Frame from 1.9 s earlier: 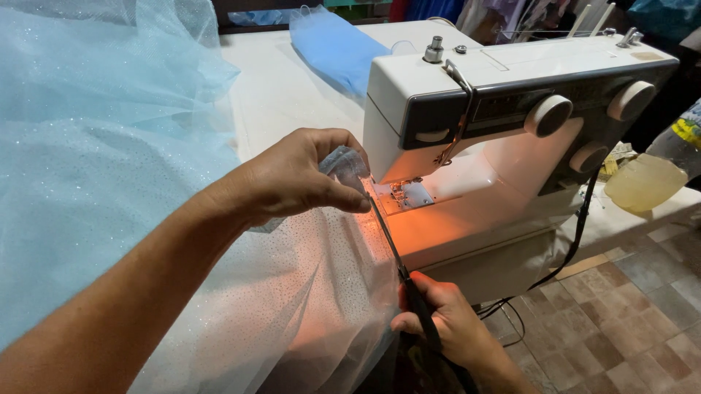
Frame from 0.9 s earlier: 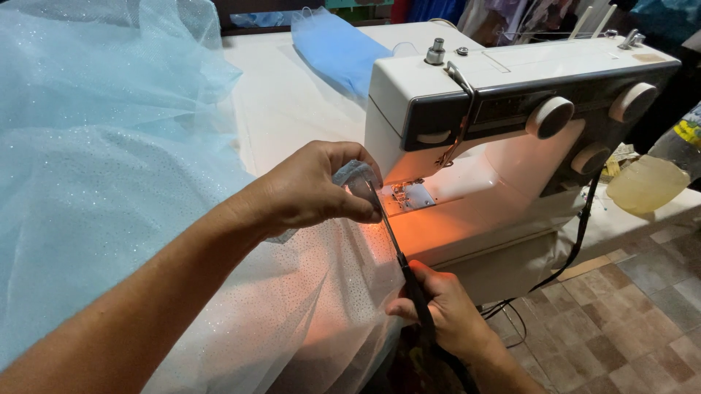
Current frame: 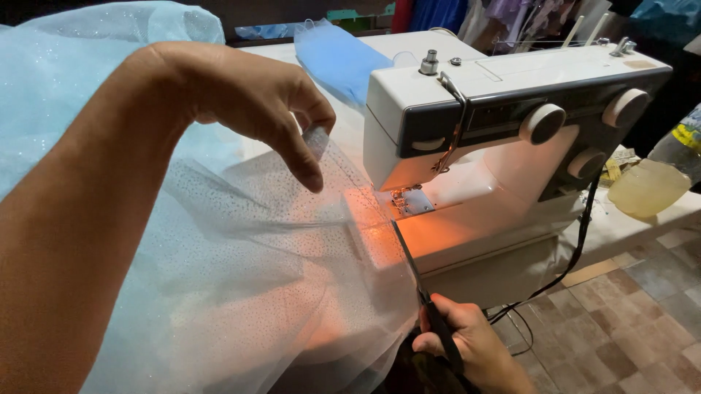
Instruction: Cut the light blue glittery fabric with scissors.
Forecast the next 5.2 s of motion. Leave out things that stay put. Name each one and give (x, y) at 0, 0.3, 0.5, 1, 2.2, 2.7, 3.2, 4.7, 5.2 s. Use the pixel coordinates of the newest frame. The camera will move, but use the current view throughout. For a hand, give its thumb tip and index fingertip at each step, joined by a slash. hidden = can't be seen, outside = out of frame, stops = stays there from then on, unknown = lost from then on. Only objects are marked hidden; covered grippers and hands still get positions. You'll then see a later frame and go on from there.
black-handled scissors: (425, 298) (424, 298) (421, 292) (426, 289) (403, 263) (401, 246) (398, 244) (419, 335) (420, 340)
light blue glittery tulle fabric: (192, 213) (215, 225) (211, 232) (210, 237) (129, 186) (132, 192) (134, 195) (182, 233) (199, 246)
left hand: (313, 188)/(294, 168) (360, 158)/(374, 170) (364, 181)/(367, 160) (360, 183)/(372, 156) (356, 180)/(366, 148) (363, 180)/(373, 147) (360, 183)/(371, 154) (336, 249)/(296, 206) (340, 234)/(335, 237)
right hand: (410, 341)/(433, 335) (407, 338)/(427, 334) (402, 342)/(418, 327) (410, 339)/(421, 313) (384, 301)/(403, 297) (381, 286)/(406, 276) (381, 285)/(404, 279) (407, 369)/(430, 366) (409, 378)/(423, 369)

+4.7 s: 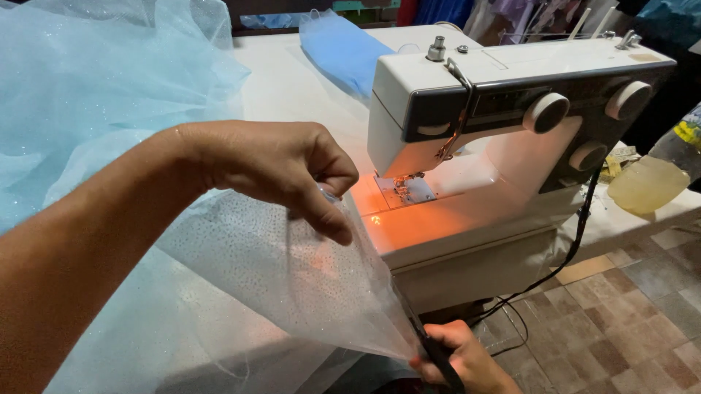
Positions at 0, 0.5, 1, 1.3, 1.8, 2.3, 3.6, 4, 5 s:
black-handled scissors: (421, 331) (422, 335) (447, 344) (464, 345) (409, 303) (404, 302) (397, 290) (395, 287) (392, 285)
light blue glittery tulle fabric: (192, 219) (209, 232) (213, 230) (212, 234) (208, 238) (204, 239) (199, 243) stops
left hand: (345, 241)/(306, 195) (348, 226)/(342, 229) (343, 227)/(330, 229) (343, 229)/(337, 230) (342, 229)/(340, 231) (341, 226)/(337, 229) (341, 232)/(336, 232) (338, 231)/(331, 232) (337, 237)/(325, 236)
right hand: (409, 363)/(431, 361) (410, 372)/(424, 364) (449, 387)/(438, 366) outside/(477, 370) (398, 355)/(408, 331) (391, 343)/(396, 328) (382, 337)/(407, 317) (384, 335)/(403, 312) (377, 324)/(407, 308)

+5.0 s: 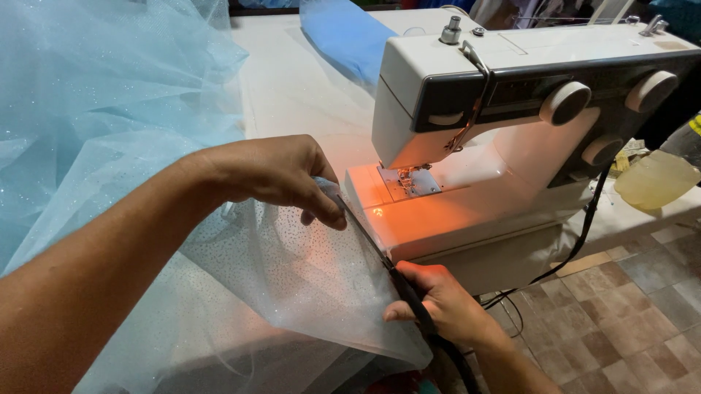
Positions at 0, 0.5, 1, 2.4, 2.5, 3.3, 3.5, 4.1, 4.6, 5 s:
black-handled scissors: (395, 275) (394, 273) (397, 292) (400, 372) (407, 372) (427, 358) (429, 354) (421, 346) (397, 333) (394, 325)
light blue glittery tulle fabric: (199, 234) (205, 235) (199, 228) (104, 262) (107, 258) (146, 237) (161, 238) (169, 256) (160, 268) (161, 268)
left hand: (342, 226)/(329, 224) (343, 228)/(330, 226) (334, 255)/(318, 242) (319, 288)/(322, 299) (367, 302)/(339, 333) (309, 272)/(285, 271) (324, 236)/(322, 260) (333, 266)/(327, 268) (328, 268)/(318, 273) (326, 265)/(323, 268)
right hand: (380, 314)/(411, 299) (377, 311)/(409, 299) (382, 327)/(409, 322) outside outside/(434, 388) (428, 392)/(446, 386) (429, 389)/(447, 382) (420, 391)/(432, 377) (391, 376)/(392, 352) (387, 367)/(386, 340)

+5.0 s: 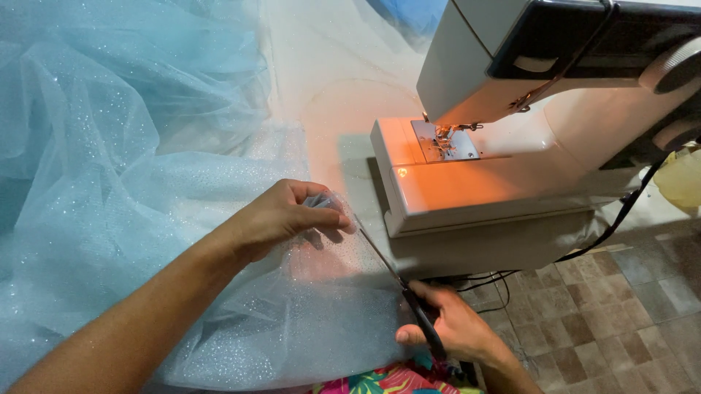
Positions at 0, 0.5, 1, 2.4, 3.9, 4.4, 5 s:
black-handled scissors: (406, 291) (403, 289) (402, 285) (396, 281) (431, 320) (433, 316) (414, 289)
light blue glittery tulle fabric: (164, 202) (163, 202) (161, 204) (162, 202) (157, 157) (170, 176) (151, 183)
left hand: (349, 222)/(344, 225) (344, 219)/(339, 219) (343, 218)/(338, 218) (349, 234)/(351, 231) (348, 185)/(342, 205) (358, 214)/(331, 199) (352, 204)/(348, 208)
right hand: (397, 333)/(393, 304) (390, 331)/(397, 309) (388, 323)/(416, 314) (383, 321)/(415, 309) (422, 350)/(445, 349) (442, 359)/(441, 347) (410, 336)/(397, 312)

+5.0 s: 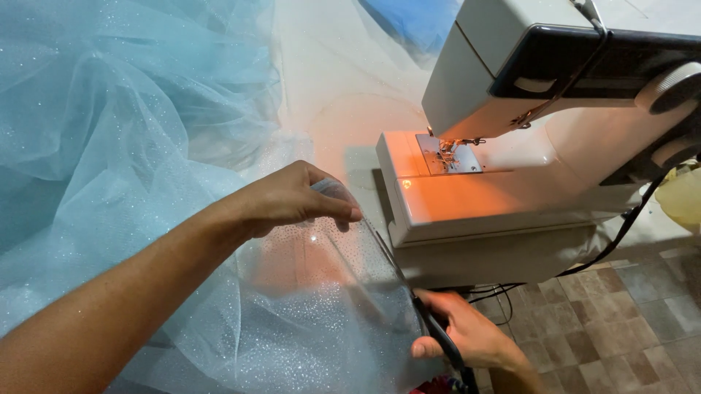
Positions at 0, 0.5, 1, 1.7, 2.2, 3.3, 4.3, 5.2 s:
black-handled scissors: (417, 302) (407, 283) (406, 282) (408, 283) (408, 282) (412, 295) (428, 306) (413, 279)
light blue glittery tulle fabric: (166, 192) (164, 193) (165, 192) (166, 192) (167, 191) (137, 165) (164, 176) (155, 179)
left hand: (359, 216)/(354, 220) (357, 215)/(352, 219) (354, 215)/(347, 219) (353, 213)/(346, 216) (355, 217)/(348, 220) (343, 231)/(328, 210) (360, 214)/(327, 181) (355, 208)/(320, 174)
right hand: (413, 348)/(401, 324) (390, 326)/(413, 312) (391, 323)/(417, 313) (393, 324)/(419, 314) (393, 326)/(422, 313) (395, 323)/(418, 325) (413, 341)/(424, 329) (395, 318)/(427, 310)

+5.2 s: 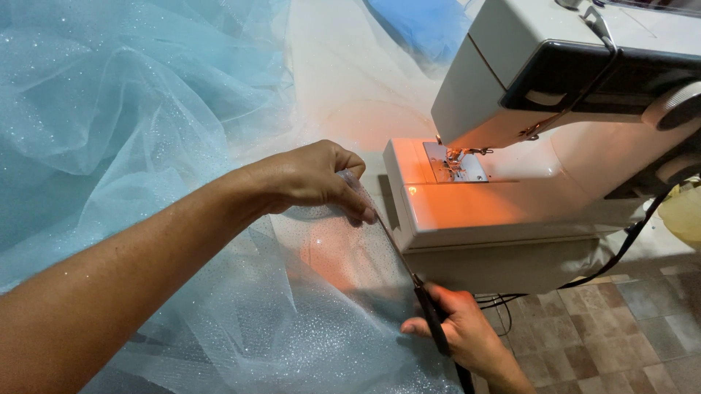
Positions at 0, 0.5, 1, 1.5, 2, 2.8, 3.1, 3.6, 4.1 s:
black-handled scissors: (419, 289) (419, 286) (414, 278) (412, 275) (413, 277) (430, 316) (442, 323) (445, 321) (442, 315)
light blue glittery tulle fabric: (172, 181) (172, 182) (173, 179) (175, 180) (177, 181) (171, 143) (225, 205) (242, 193) (200, 162)
left hand: (367, 216)/(334, 181) (369, 216)/(336, 180) (368, 220)/(342, 187) (369, 227)/(345, 191) (374, 235)/(347, 194) (362, 268)/(333, 211) (359, 214)/(335, 200) (381, 163)/(370, 186) (376, 218)/(369, 213)
right hand: (401, 327)/(432, 320) (401, 324)/(434, 318) (395, 315)/(419, 307) (392, 316)/(430, 303) (394, 315)/(420, 304) (419, 348)/(447, 347) (433, 354)/(463, 356) (438, 355)/(452, 358) (429, 347)/(454, 349)

